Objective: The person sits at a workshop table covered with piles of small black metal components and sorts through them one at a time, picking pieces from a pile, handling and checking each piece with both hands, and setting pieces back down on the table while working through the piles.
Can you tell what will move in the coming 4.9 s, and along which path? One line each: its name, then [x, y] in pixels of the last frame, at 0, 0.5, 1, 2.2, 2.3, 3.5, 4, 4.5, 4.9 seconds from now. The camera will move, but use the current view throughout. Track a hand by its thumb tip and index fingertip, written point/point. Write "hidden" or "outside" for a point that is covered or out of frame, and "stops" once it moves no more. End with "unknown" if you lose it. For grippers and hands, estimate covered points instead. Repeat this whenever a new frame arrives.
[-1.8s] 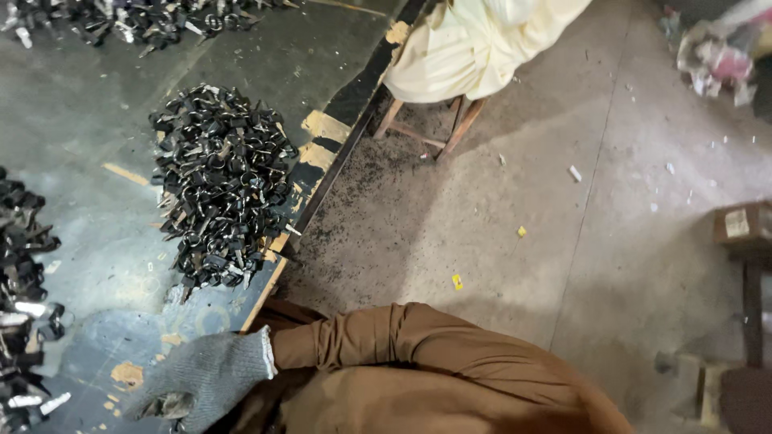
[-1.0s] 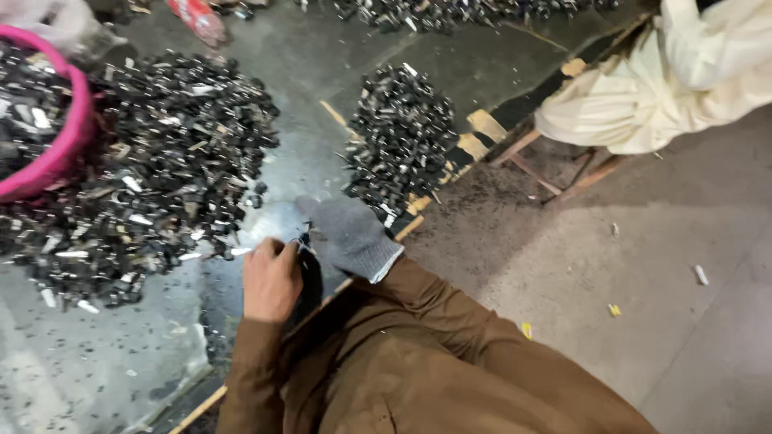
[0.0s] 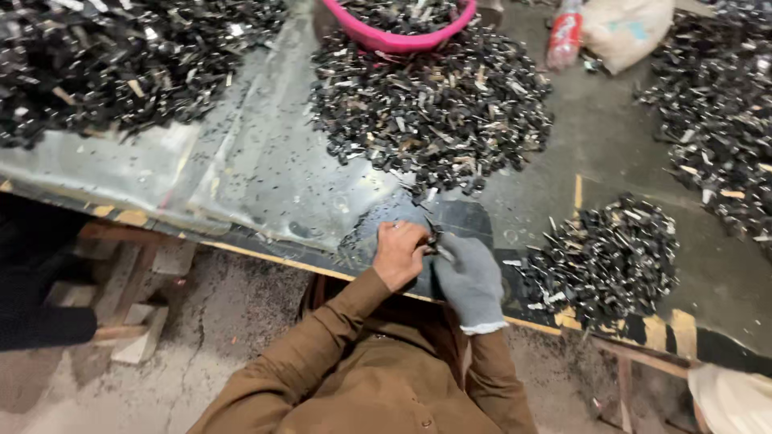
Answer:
small metal cutter with wrapped handle: [443, 251] hidden hidden [472, 282] [479, 277] [440, 260] [435, 264] [430, 269] [426, 272]
black-headed keys on a ring: [431, 239] [435, 223] [437, 219] [442, 289] [449, 288] [432, 238] [430, 231] [430, 235] [419, 241]
left hand: [430, 245]/[432, 236] [432, 241]/[439, 233] [426, 245]/[434, 207] [438, 307]/[438, 291] [436, 297]/[443, 281] [415, 251]/[418, 239] [412, 246]/[420, 231] [406, 267]/[411, 235] [392, 256]/[403, 240]
right hand: [439, 257]/[442, 240] [436, 247]/[438, 237] [434, 253]/[437, 239] [452, 288]/[472, 255] [458, 279]/[477, 245] [435, 262]/[442, 243] [427, 256]/[431, 243] [420, 264]/[424, 243] [423, 280]/[429, 260]

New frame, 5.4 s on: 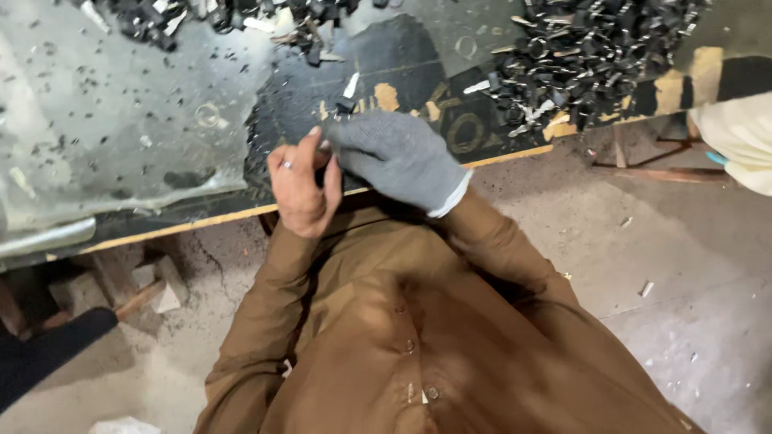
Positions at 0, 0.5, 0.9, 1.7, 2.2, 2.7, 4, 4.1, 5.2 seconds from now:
small metal cutter with wrapped handle: [422, 154] [467, 154] [453, 153] [387, 152] hidden hidden [359, 125] [361, 146] [397, 156]
black-headed keys on a ring: hidden hidden [412, 83] [352, 118] [347, 129] [347, 130] [326, 114] [329, 104] [364, 189]
black-headed keys on a ring: hidden hidden [435, 92] [381, 93] stops
left hand: [332, 160]/[320, 132] [370, 44]/outside [393, 80]/[423, 36] [346, 133]/[343, 121] [341, 138]/[346, 130] [342, 134]/[343, 124] [325, 134]/[311, 98] [313, 136]/[312, 110] [368, 192]/[361, 182]
right hand: [350, 156]/[336, 132] [441, 177]/[470, 113] [424, 176]/[439, 124] [383, 161]/[385, 127] [364, 144]/[357, 119] [363, 139]/[363, 125] [347, 142]/[344, 116] [357, 154]/[350, 127] [374, 173]/[373, 123]

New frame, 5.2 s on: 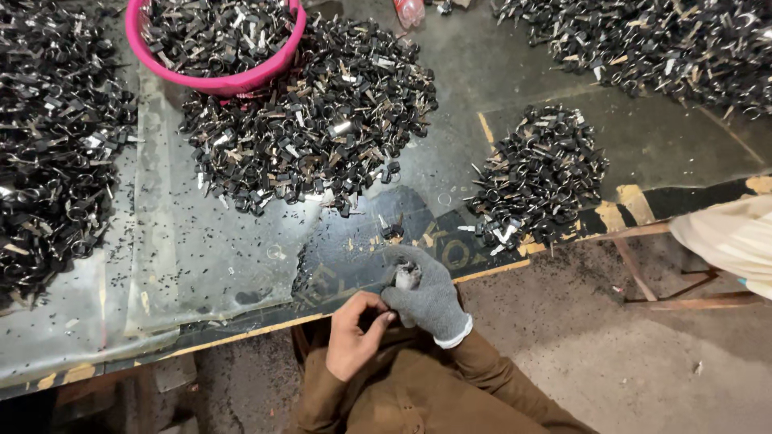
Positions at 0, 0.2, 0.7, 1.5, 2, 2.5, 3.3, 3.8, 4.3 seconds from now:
small metal cutter with wrapped handle: [407, 276] [409, 243] [381, 261] [385, 265] hidden hidden hidden [373, 278] [397, 276]
black-headed keys on a ring: [384, 309] [380, 260] [365, 251] [363, 248] [361, 244] [367, 246] [369, 247] [363, 254] [356, 252]
left hand: [387, 312]/[380, 302] [376, 287]/[380, 266] [363, 272]/[365, 261] [364, 265]/[361, 257] [364, 269]/[363, 259] [368, 272]/[367, 263] [364, 279]/[344, 251] [347, 283]/[349, 261] [356, 293]/[340, 268]
right hand: [389, 290]/[387, 253] [393, 257]/[403, 222] [384, 270]/[378, 250] [380, 268]/[376, 245] [369, 266]/[372, 259] [369, 268]/[376, 261] [375, 279]/[371, 261] [373, 285]/[368, 267] [361, 284]/[355, 264]

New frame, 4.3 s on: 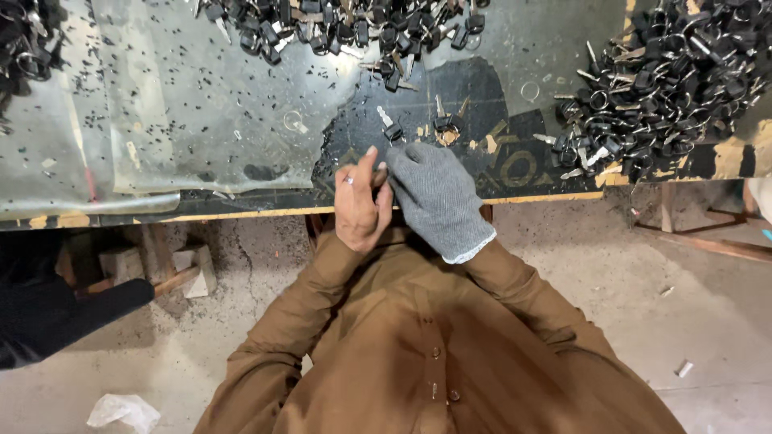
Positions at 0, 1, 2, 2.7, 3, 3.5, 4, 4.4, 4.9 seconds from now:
small metal cutter with wrapped handle: [438, 179] [486, 181] [449, 163] [453, 161] [453, 160] [452, 158] [442, 162] [435, 166] [426, 169]
black-headed keys on a ring: [445, 122] [430, 135] [436, 138] [435, 129] [433, 129] [432, 125] [429, 119] [429, 123] [410, 128]
left hand: [382, 183]/[371, 154] [429, 130]/[422, 91] [416, 166]/[426, 153] [415, 156]/[422, 144] [415, 159]/[421, 150] [412, 153]/[415, 142] [398, 145]/[412, 127] [400, 156]/[399, 117] [380, 152]/[389, 129]
right hand: [394, 180]/[391, 154] [460, 195]/[480, 158] [439, 173]/[449, 150] [445, 165]/[451, 140] [439, 167]/[439, 159] [437, 163]/[449, 142] [427, 154]/[430, 142] [425, 170]/[426, 146] [420, 180]/[422, 158]

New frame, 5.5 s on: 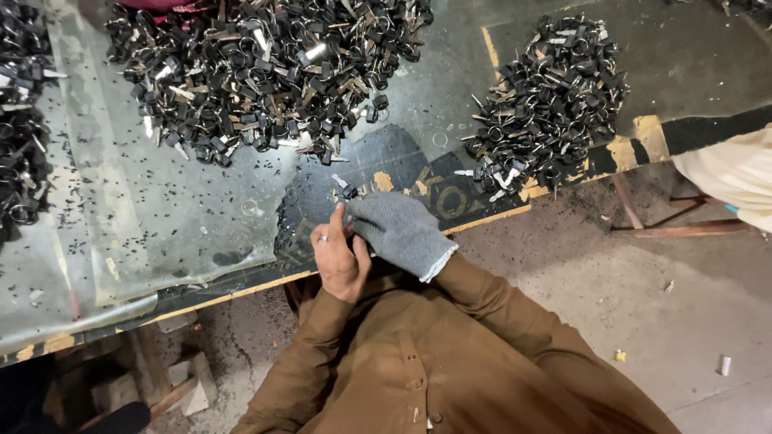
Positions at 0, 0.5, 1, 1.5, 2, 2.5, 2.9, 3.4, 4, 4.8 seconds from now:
small metal cutter with wrapped handle: [352, 224] [399, 236] [401, 205] [424, 213] [445, 220] [431, 228] [421, 223] [409, 202] [398, 205] [385, 209]
black-headed keys on a ring: [347, 195] [372, 239] [379, 190] [376, 187] hidden hidden hidden hidden hidden hidden
black-headed keys on a ring: hidden hidden hidden hidden hidden hidden [332, 193] [377, 180] [370, 189] [377, 187]
left hand: [355, 237]/[339, 204] [379, 248]/[361, 229] [366, 211]/[365, 194] [359, 222]/[363, 212] [332, 177]/[348, 141] [460, 175]/[490, 149] [351, 190]/[354, 176] [361, 209]/[375, 188] [356, 223]/[361, 211] [357, 216]/[359, 205]
right hand: [355, 227]/[351, 213] [380, 245]/[379, 202] [395, 205]/[402, 180] [376, 214]/[373, 199] [422, 237]/[444, 194] [413, 241]/[423, 212] [396, 241]/[406, 203] [400, 202]/[409, 168] [380, 223]/[376, 207] [381, 216]/[381, 204]

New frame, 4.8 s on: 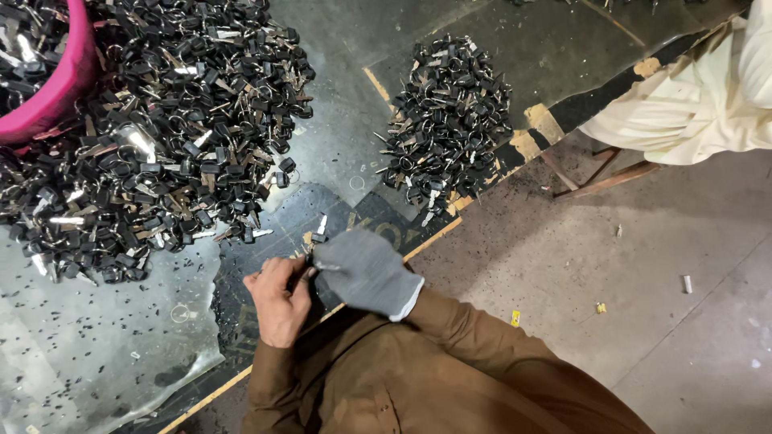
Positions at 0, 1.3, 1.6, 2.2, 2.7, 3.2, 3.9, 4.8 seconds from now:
small metal cutter with wrapped handle: [326, 265] hidden hidden hidden [342, 258] [350, 271] [331, 260] hidden
black-headed keys on a ring: [316, 241] [307, 243] [305, 241] [293, 277] [308, 298] [323, 298] [306, 247] [296, 239]
left hand: [304, 276]/[303, 265] [311, 286]/[277, 262] [302, 279]/[284, 257] [302, 294]/[275, 275] [298, 309]/[281, 287] [329, 308]/[323, 294] [310, 272]/[308, 262] [308, 261]/[304, 253]
right hand: [324, 273]/[320, 261] [309, 280]/[306, 266] [315, 283]/[311, 269] [309, 292]/[299, 276] [332, 289]/[320, 248] [332, 288]/[322, 241] [331, 270]/[321, 243] [318, 263]/[301, 245]

